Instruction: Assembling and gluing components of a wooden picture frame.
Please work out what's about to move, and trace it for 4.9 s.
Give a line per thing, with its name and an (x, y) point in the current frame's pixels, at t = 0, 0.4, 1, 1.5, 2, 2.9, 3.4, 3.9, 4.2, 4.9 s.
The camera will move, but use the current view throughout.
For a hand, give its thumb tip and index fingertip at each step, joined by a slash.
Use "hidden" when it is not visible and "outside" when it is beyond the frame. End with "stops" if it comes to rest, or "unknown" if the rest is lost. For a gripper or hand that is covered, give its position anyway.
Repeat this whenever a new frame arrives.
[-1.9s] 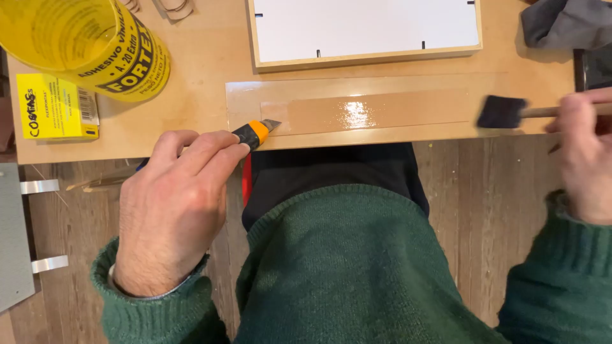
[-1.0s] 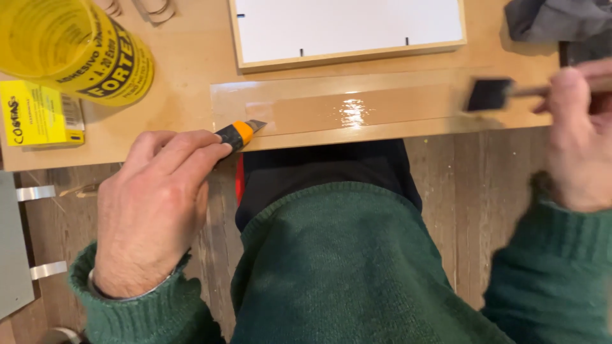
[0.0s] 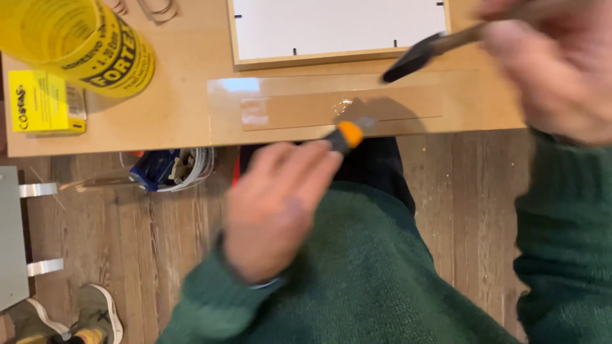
black and orange utility knife: (337, 142) (347, 143) (348, 148) (355, 158) (323, 195) (157, 125) (152, 117) (148, 107) stops
foam brush with wooden handle: (459, 39) (304, 87) (273, 93) (275, 108) (265, 105) hidden hidden (62, 11) stops
left hand: (308, 181)/(325, 148) (352, 177)/(355, 149) (354, 180)/(356, 155) (360, 193)/(364, 167) (316, 234)/(331, 207) (164, 160)/(159, 136) (164, 152)/(158, 133) (187, 142)/(177, 143) (190, 140)/(185, 136) (207, 137)/(198, 131)
right hand: (514, 61)/(509, 53) (274, 92)/(282, 85) (244, 101)/(250, 97) (251, 118)/(257, 112) (236, 121)/(243, 113) (92, 7)/(106, 2) unknown

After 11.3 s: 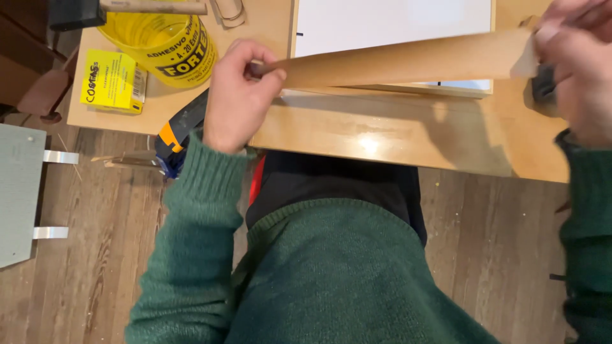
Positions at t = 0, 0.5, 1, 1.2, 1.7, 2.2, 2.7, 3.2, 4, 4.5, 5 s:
brown paper strip: (402, 62) (400, 72) (398, 73) (400, 74) (399, 77) (398, 74) (397, 74) (400, 75) (403, 77) (400, 75) (395, 79)
left hand: (279, 72)/(271, 66) (302, 64)/(294, 47) (303, 68)/(294, 40) (300, 69)/(282, 39) (382, 151)/(352, 85) (385, 153)/(356, 87) (385, 155)/(358, 87) (382, 156)/(356, 89) (417, 164)/(393, 93) (444, 169)/(427, 97) (446, 171)/(434, 103)
right hand: (540, 44)/(545, 42) (509, 67)/(521, 57) (509, 73)/(521, 66) (512, 73)/(523, 68) (513, 79)/(526, 70) (516, 79)/(525, 70) (516, 78)/(522, 69) (518, 79)/(525, 72) (517, 82)/(527, 73) (503, 76)/(513, 69) (497, 82)/(507, 77)

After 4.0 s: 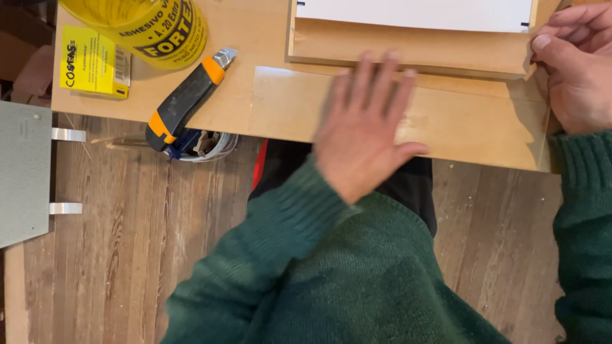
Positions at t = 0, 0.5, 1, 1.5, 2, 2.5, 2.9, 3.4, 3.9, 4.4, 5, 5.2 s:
brown paper strip: (413, 46) (409, 44) (402, 49) (402, 47) (403, 46) (405, 49) (398, 44) stops
gray cloth: hidden outside outside outside outside outside outside outside (452, 204) (379, 294) (401, 253) (409, 234)
left hand: (427, 146)/(401, 65) (459, 151)/(441, 69) (460, 153)/(449, 75) (485, 160)/(475, 81) (517, 166)/(518, 87) (375, 133)/(344, 60) (281, 131)/(238, 72) (331, 151)/(295, 89) (399, 235)/(421, 214) (349, 304)/(356, 280) (335, 251)/(361, 231) (344, 238)/(373, 216)
right hand: (548, 46)/(561, 35) (532, 40)/(544, 31) (525, 47)/(537, 41) (524, 43)/(536, 36) (523, 47)/(536, 38) (530, 42)/(542, 34) (594, 64)/(603, 54) (595, 94)/outside (424, 237)/(468, 175) (382, 307)/(386, 284) (395, 260)/(421, 251) (412, 240)/(419, 225)

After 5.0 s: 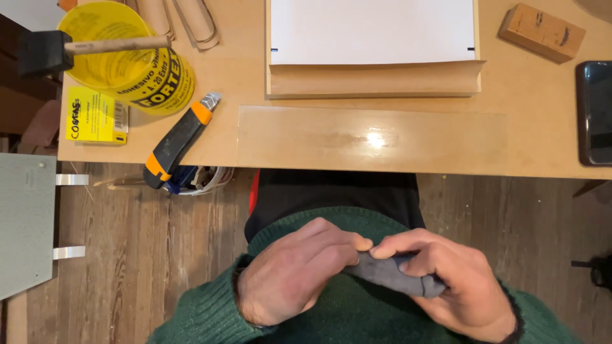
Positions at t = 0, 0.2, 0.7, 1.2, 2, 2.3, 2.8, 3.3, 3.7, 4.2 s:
gray cloth: (394, 272) (398, 254) (403, 234) (408, 213) (407, 214) (385, 125) (282, 94) (281, 99) (451, 96) (492, 91)
left hand: (335, 275)/(355, 255) (340, 262)/(362, 240) (352, 233)/(351, 202) (373, 247)/(408, 227) (350, 228)/(347, 215) (260, 79)/(246, 83) (273, 70)/(261, 74) (265, 75)/(257, 80) (268, 75)/(259, 79) (266, 71)/(260, 88)
right hand: (392, 279)/(413, 269) (405, 260)/(407, 245) (412, 253)/(419, 234) (409, 210)/(411, 178) (397, 207)/(401, 202) (356, 128)/(368, 121) (284, 99)/(286, 87) (289, 108)/(303, 94) (434, 100)/(442, 91) (470, 98)/(482, 90)

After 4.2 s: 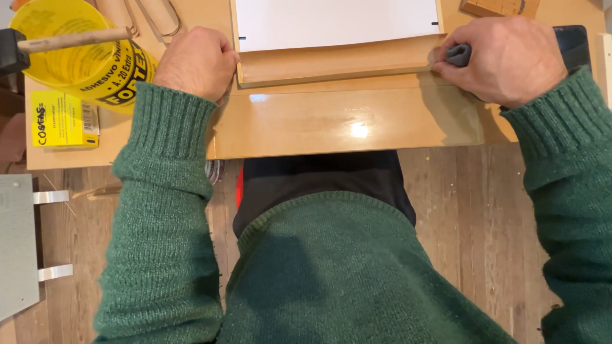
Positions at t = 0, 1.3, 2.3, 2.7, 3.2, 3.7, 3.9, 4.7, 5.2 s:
gray cloth: (459, 55) (484, 58) (323, 41) (391, 30) (297, 33) (235, 51) (260, 58) (260, 66) (497, 40)
left hand: (231, 53)/(228, 72) (234, 52)/(228, 70) (240, 55)/(234, 61) (244, 56)/(234, 65) (239, 51)/(237, 68) (225, 62)/(228, 67) (233, 59)/(230, 67) stops
right hand: (439, 64)/(449, 55) (457, 70)/(477, 29) (320, 60)/(326, 25) (384, 53)/(395, 24) (304, 51)/(306, 22) (255, 66)/(255, 41) (278, 72)/(280, 47) (282, 82)/(285, 51) (477, 47)/(510, 13)

